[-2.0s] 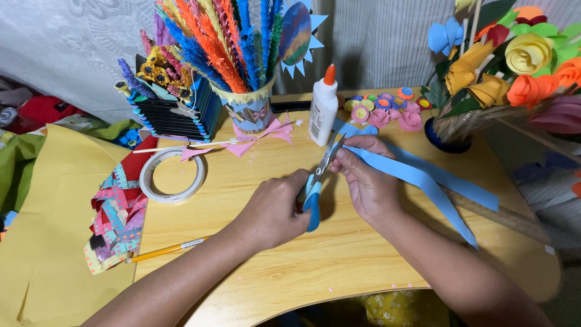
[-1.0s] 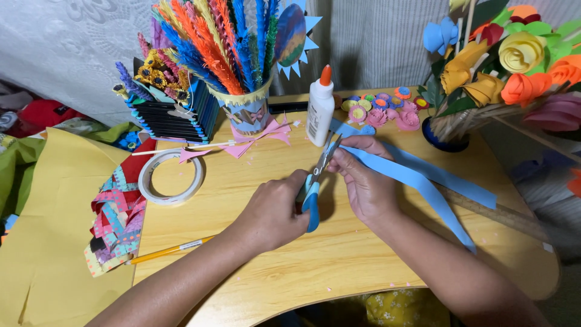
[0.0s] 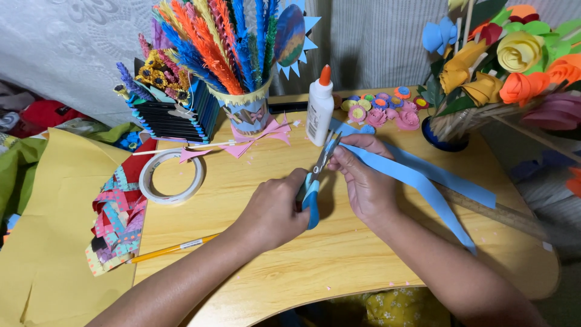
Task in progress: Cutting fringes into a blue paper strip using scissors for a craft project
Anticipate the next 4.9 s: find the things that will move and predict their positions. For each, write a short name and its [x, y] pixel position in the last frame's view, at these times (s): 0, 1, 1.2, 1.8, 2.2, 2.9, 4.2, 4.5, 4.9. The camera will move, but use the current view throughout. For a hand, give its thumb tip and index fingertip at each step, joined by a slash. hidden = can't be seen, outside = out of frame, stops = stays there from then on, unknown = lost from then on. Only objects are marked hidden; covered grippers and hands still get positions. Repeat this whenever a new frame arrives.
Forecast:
blue paper strip: [416, 179] [416, 177] [416, 176] [414, 175] [415, 174] [415, 174] [411, 168] [410, 169] [411, 174]

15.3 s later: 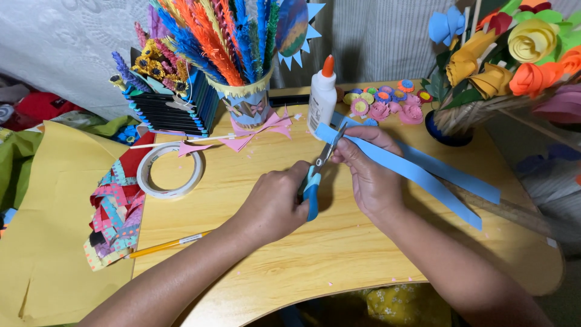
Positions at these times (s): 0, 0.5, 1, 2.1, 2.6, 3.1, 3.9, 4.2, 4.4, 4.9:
blue paper strip: [403, 167] [401, 167] [399, 167] [396, 166] [397, 166] [394, 164] [390, 165] stops

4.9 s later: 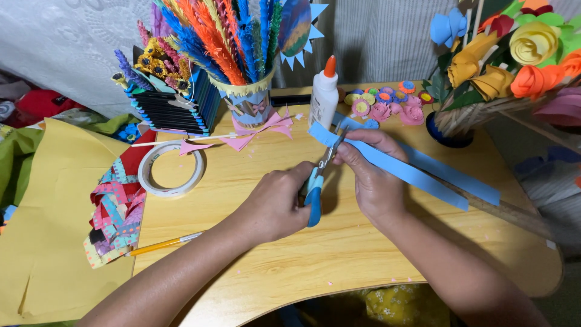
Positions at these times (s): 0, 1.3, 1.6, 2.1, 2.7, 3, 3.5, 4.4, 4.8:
blue paper strip: [390, 164] [403, 163] [403, 161] [402, 162] [396, 167] [399, 164] [396, 168] stops
left hand: [315, 202]/[314, 189] [309, 205]/[314, 176] [310, 203]/[314, 178] [309, 201]/[313, 174] [312, 202]/[315, 178] [314, 206]/[316, 185] [315, 205]/[313, 190] [313, 201]/[312, 185] [317, 201]/[316, 183]
right hand: [340, 144]/[347, 134] [355, 142]/[356, 137] [355, 142]/[354, 136] [356, 142]/[357, 137] [346, 146]/[348, 141] [350, 140]/[354, 136] [346, 143]/[351, 141] [343, 146]/[348, 143] [342, 145]/[346, 141]

